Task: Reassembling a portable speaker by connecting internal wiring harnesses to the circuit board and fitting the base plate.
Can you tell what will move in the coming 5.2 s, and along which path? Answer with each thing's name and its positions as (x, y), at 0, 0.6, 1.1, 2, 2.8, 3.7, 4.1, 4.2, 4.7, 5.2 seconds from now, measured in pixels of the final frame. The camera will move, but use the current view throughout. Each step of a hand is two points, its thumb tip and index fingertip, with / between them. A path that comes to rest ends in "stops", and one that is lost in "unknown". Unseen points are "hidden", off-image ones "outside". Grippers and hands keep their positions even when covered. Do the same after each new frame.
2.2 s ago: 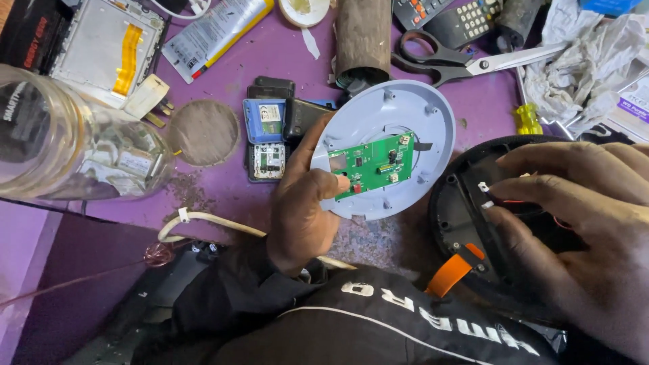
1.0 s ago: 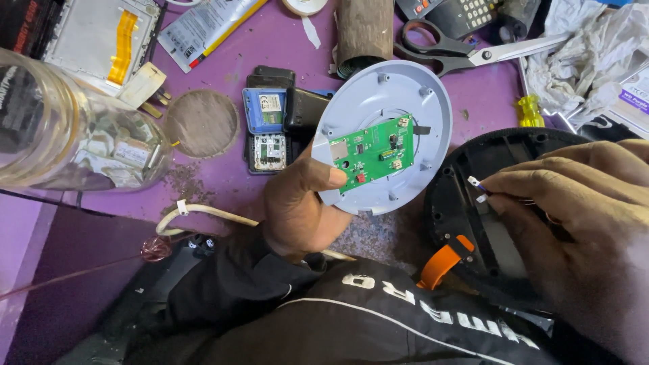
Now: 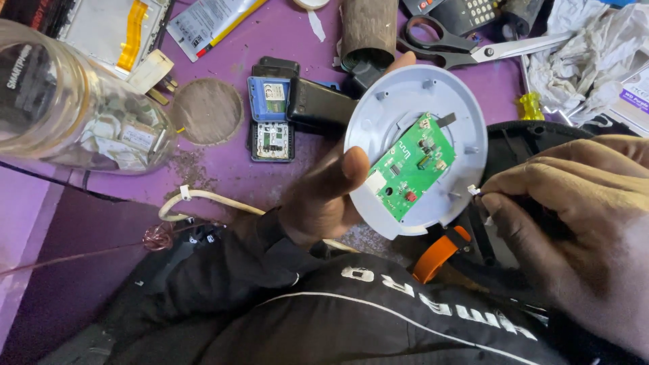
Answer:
grey round base plate with green circuit board: (416, 150) (439, 160) (445, 159) (448, 145) (523, 90) (555, 107) (541, 111) (542, 111) (552, 114) (564, 115)
wire harness with white connectors: (481, 195) (487, 190) (489, 200) (511, 175) (548, 169) (578, 133) (576, 133) (576, 131) (578, 135) (584, 136)
left hand: (358, 157)/(423, 84) (419, 187)/(447, 125) (424, 204)/(437, 84) (418, 165)/(429, 84) (474, 154)/(464, 78) (521, 145)/(526, 92) (515, 151)/(510, 93) (517, 153)/(513, 95) (525, 159)/(521, 97) (535, 163)/(533, 102)
right hand: (485, 196)/(486, 193) (491, 196)/(494, 193) (482, 205)/(494, 203) (517, 181)/(511, 174) (545, 179)/(569, 149) (579, 135)/(597, 140) (582, 131)/(594, 142) (586, 131)/(598, 136) (585, 136)/(599, 139) (596, 142)/(605, 142)

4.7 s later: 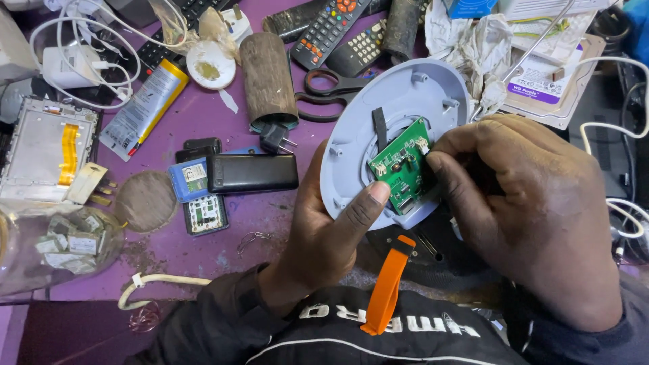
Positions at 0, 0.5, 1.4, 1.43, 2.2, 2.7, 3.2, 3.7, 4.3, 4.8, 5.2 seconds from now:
grey round base plate with green circuit board: (394, 143) (398, 144) (413, 151) (414, 151) (415, 148) (422, 149) (445, 152) (443, 153) (425, 145) (403, 151) (397, 149)
wire harness with white connectors: (428, 152) (431, 153) (442, 158) (443, 158) (444, 153) (466, 206) (480, 204) (485, 208) (473, 189) (446, 174) (443, 177)
left hand: (380, 188)/(373, 132) (383, 192)/(378, 137) (398, 201)/(390, 163) (398, 202)/(390, 162) (401, 201)/(388, 171) (408, 198)/(399, 163) (431, 201)/(418, 169) (429, 197)/(421, 157) (411, 187)/(402, 140) (389, 186)/(380, 123) (379, 181)/(370, 119)
right hand: (431, 153)/(444, 152) (438, 157)/(448, 154) (452, 158)/(461, 157) (453, 158)/(462, 157) (450, 153)/(465, 149) (464, 154)/(464, 148) (480, 165)/(483, 145) (474, 159)/(481, 155) (497, 243)/(488, 207) (460, 216)/(443, 199) (444, 210)/(437, 186)

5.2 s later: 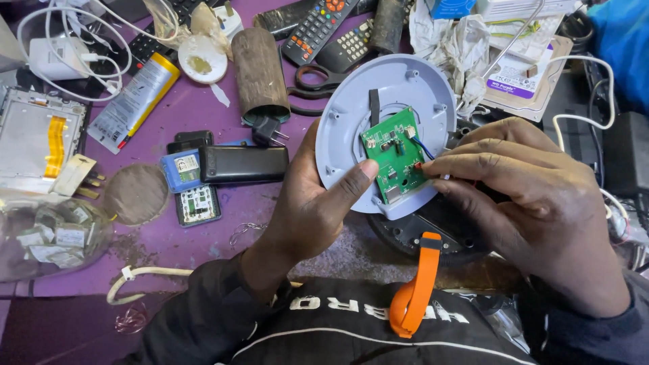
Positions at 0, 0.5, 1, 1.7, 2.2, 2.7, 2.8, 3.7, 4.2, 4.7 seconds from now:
grey round base plate with green circuit board: (386, 135) (383, 130) (391, 128) (428, 114) (434, 118) (416, 121) (424, 115) (492, 140) (497, 142) (502, 137)
wire harness with white connectors: (430, 160) (438, 163) (429, 168) (421, 169) (428, 165) (422, 171) (421, 171) hidden hidden hidden
left hand: (370, 164)/(361, 108) (359, 157)/(354, 109) (365, 157)/(356, 134) (390, 141)/(387, 98) (403, 130)/(406, 76) (395, 191)/(382, 109) (389, 182)/(380, 121) (391, 168)/(460, 129) (384, 202)/(451, 111) (409, 190)/(442, 129)
right hand: (431, 190)/(424, 169) (426, 177)/(458, 160) (422, 177)/(436, 163) (424, 171)/(427, 179) (431, 168)/(430, 176) (423, 170)/(428, 170) (424, 167)/(432, 174) (445, 166)/(470, 173) (443, 165)/(462, 161) (450, 165)/(463, 182)

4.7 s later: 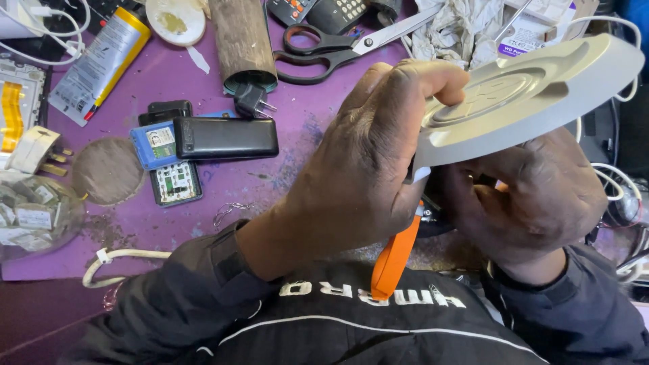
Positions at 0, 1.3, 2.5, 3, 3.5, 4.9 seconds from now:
grey round base plate with green circuit board: (525, 101) (508, 117) (471, 122) (472, 113) (502, 125) (382, 95)
black round speaker body with orange strap: (441, 182) (441, 182) (441, 182) (441, 182) (441, 182) (420, 219)
wire harness with white connectors: hidden hidden (438, 138) (440, 140) (427, 158) (399, 175)
left hand: (409, 166)/(453, 92) (396, 172)/(440, 119) (425, 153)/(425, 117) (419, 141)/(417, 105) (408, 138)/(445, 108) (353, 164)/(349, 115)
right hand: (457, 138)/(471, 156) (441, 138)/(445, 154) (437, 164)/(447, 148) (436, 144)/(460, 154) (422, 157)/(428, 148) (395, 195)/(400, 146)

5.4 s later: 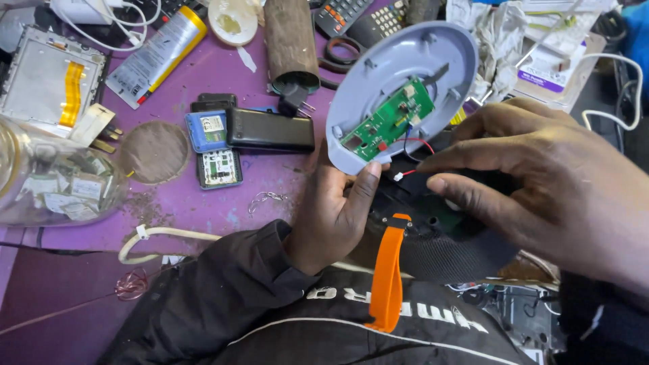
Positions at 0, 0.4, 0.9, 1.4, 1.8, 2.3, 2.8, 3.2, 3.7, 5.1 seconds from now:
grey round base plate with green circuit board: (403, 96) (400, 88) (422, 87) (458, 91) (445, 97) (466, 116) (484, 127) (490, 121) (490, 124) (495, 151)
black round speaker body with orange strap: (441, 213) (444, 207) (448, 207) (459, 207) (457, 199) (460, 205) (460, 219) stops
wire harness with white connectors: (414, 162) (408, 171) (415, 155) (429, 151) (442, 147) (446, 154) (454, 155) (460, 156) (469, 157) (464, 199)
left hand: (375, 164)/(379, 135) (369, 158)/(369, 119) (377, 152)/(369, 93) (403, 149)/(407, 86) (395, 147)/(403, 85) (405, 174)/(416, 109) (418, 178)/(432, 133) (430, 173)/(438, 129) (430, 172)/(439, 131) (409, 195)/(426, 159)
right hand: (433, 192)/(413, 171) (415, 183)/(396, 172) (423, 160)/(410, 155) (438, 145)/(439, 148) (465, 152)/(450, 143) (481, 169)/(459, 152) (486, 187)/(471, 167) (485, 189)/(474, 175) (515, 178)/(516, 162) (478, 206)/(467, 184)

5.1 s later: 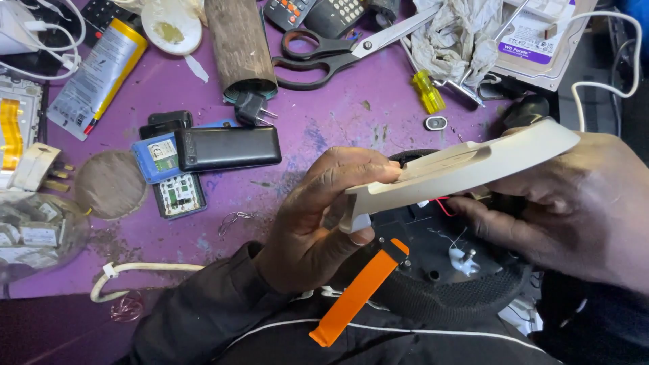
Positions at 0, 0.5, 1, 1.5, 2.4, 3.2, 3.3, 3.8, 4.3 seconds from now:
grey round base plate with green circuit board: (461, 170) (468, 167) (457, 139) (416, 110) (402, 116) (390, 116) (391, 116) (387, 119) (421, 103)
wire harness with white connectors: (443, 206) (437, 207) (433, 194) (423, 185) (450, 178) (459, 211) (473, 205) (444, 193) (436, 196)
left hand: (365, 231)/(388, 179) (367, 233)/(390, 172) (365, 218)/(380, 155) (359, 188)/(367, 145) (350, 165)/(364, 153) (342, 169)/(354, 147) (343, 170)/(356, 149) (346, 182)/(359, 159) (354, 189)/(365, 136)
right hand: (460, 213)/(446, 189) (444, 218)/(429, 194) (435, 221)/(432, 187) (438, 200)/(434, 190) (491, 160)/(460, 147) (526, 228)/(481, 213) (526, 189)/(483, 166) (457, 188)/(422, 184) (437, 224)/(411, 189)

